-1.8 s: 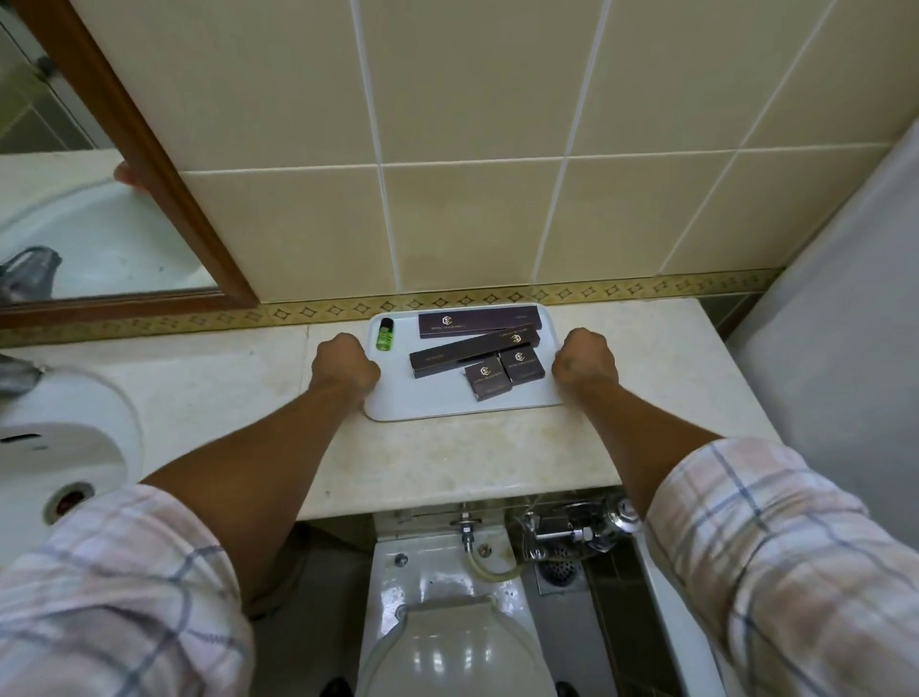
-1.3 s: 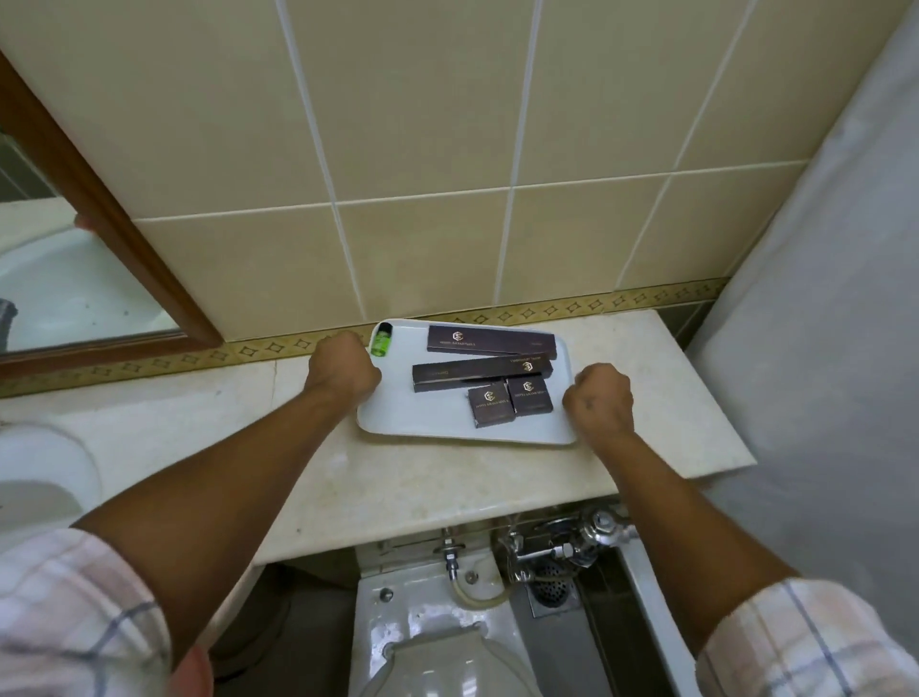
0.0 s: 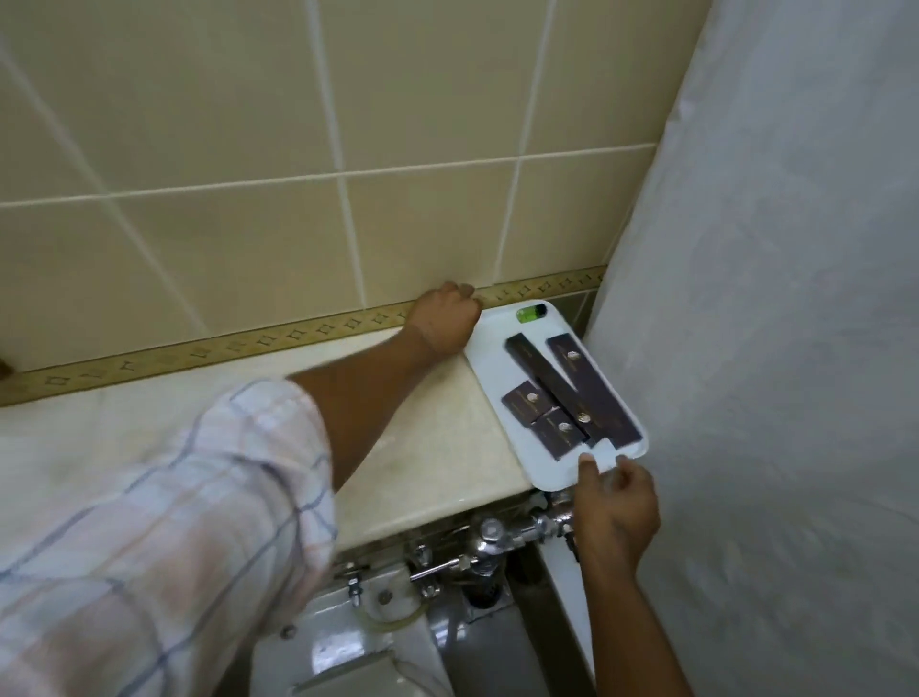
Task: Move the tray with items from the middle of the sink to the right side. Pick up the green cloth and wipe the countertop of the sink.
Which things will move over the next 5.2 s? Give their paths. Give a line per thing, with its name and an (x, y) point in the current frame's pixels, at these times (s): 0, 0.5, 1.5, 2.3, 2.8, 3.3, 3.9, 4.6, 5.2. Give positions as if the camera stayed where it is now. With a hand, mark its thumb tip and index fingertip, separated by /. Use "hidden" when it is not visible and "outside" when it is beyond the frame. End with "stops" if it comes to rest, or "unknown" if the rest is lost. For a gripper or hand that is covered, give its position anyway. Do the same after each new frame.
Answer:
white tray with toiletries: (556, 394) (517, 395) (426, 399) stops
green cloth: hidden outside outside (61, 464) (47, 471) (224, 462) (315, 482) (346, 471) (280, 464)
left hand: (455, 319)/(466, 308) outside outside (40, 473)/(46, 426) (38, 471)/(46, 428) (41, 470)/(47, 430) (47, 472)/(52, 433) (52, 468)/(52, 428) (117, 454)/(126, 416)
right hand: (583, 456)/(606, 460) outside outside (77, 449)/(106, 402) (75, 453)/(109, 404) (260, 438)/(290, 394) (358, 461)/(371, 416) (385, 457)/(394, 410) (331, 450)/(355, 401)

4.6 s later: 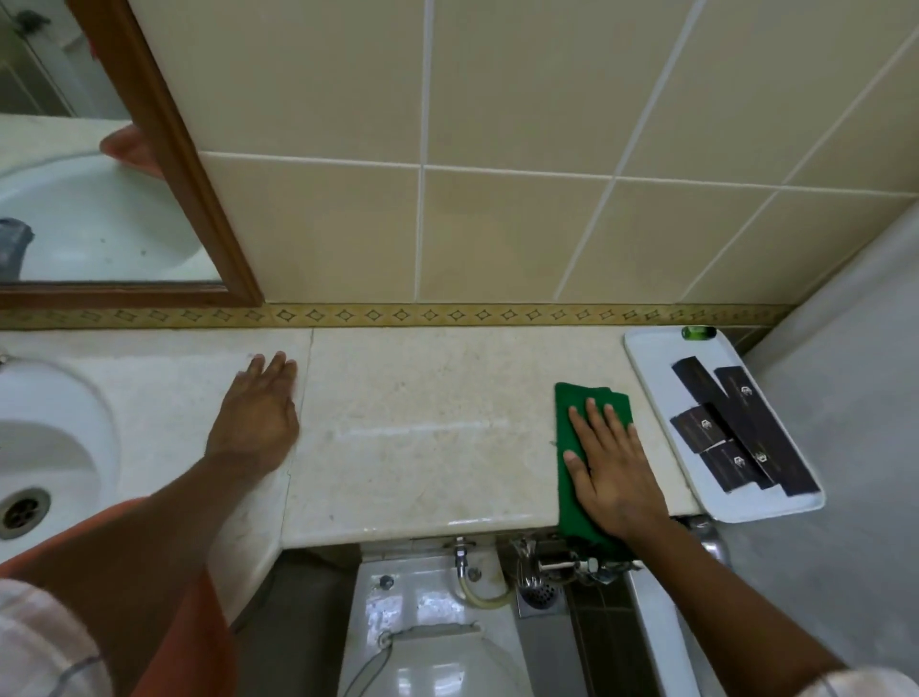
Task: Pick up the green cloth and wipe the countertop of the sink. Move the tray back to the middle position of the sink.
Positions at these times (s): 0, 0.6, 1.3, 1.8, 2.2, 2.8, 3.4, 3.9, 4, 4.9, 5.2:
white tray with toiletries: (722, 420) (722, 420) (722, 420) (722, 420) (722, 420) (758, 422) (743, 427) (586, 404) (545, 401) (482, 386) (482, 386)
green cloth: (596, 460) (560, 439) (518, 402) (395, 438) (264, 412) (370, 375) (370, 375) (370, 375) (370, 375) (270, 406) (250, 401)
left hand: (290, 392)/(287, 357) (344, 392)/(342, 360) (342, 393)/(342, 360) (418, 364)/(389, 340) (310, 362)/(290, 341) (544, 339)/(540, 329) (630, 334)/(629, 332) (451, 400)/(445, 401) (411, 415)/(405, 419) (296, 344)/(250, 339) (303, 352)/(258, 334)
right hand: (571, 450)/(577, 407) (524, 432)/(544, 390) (504, 384)/(524, 351) (426, 456)/(463, 451) (308, 432)/(322, 433) (754, 482)/(771, 492) (789, 506)/(796, 515) (691, 422)/(684, 420) (647, 406)/(641, 407) (337, 476)/(365, 464) (271, 444)/(296, 449)

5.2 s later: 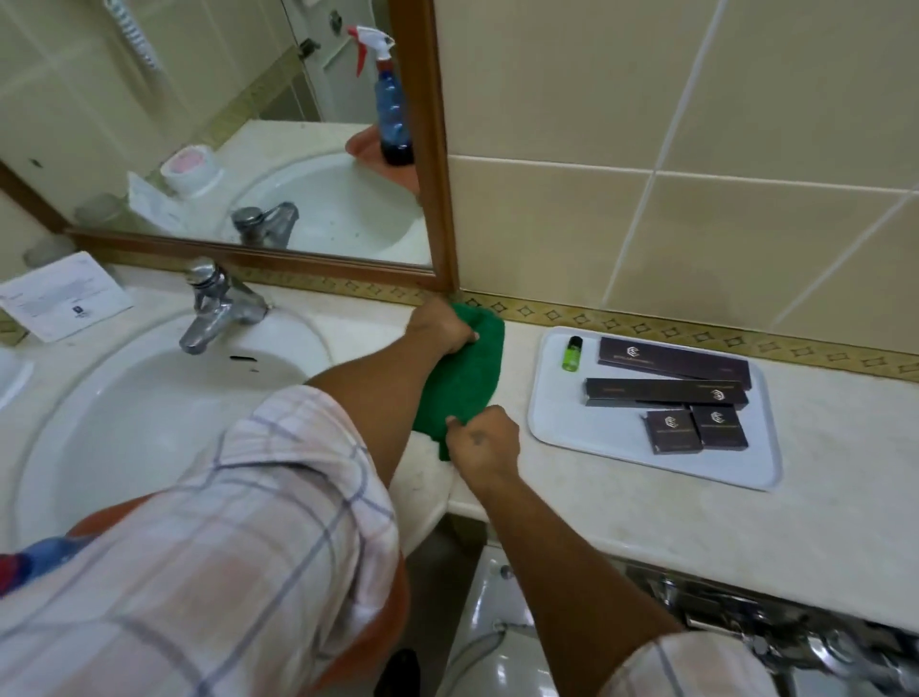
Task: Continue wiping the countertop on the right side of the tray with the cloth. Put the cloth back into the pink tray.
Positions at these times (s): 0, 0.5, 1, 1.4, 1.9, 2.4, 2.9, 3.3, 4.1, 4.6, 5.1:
green cloth: (459, 378) (693, 496) outside outside outside outside outside outside outside (523, 656) (165, 686)
left hand: (481, 339)/(445, 316) (591, 392)/(600, 387) (856, 427)/(843, 381) (724, 549)/(765, 532) (730, 547)/(770, 533) (723, 547)/(768, 532) (726, 545)/(769, 528) (726, 546)/(767, 530) outside/(897, 484) (461, 528)/(442, 514) (260, 618)/(236, 596)
right hand: (448, 416)/(465, 426) (617, 529)/(631, 519) (906, 579)/outside (819, 483)/(817, 440) outside/(915, 403) (872, 538)/(874, 489) (889, 432)/(886, 398) (883, 519)/(890, 473) outside (569, 482)/(570, 438) (311, 523)/(321, 486)

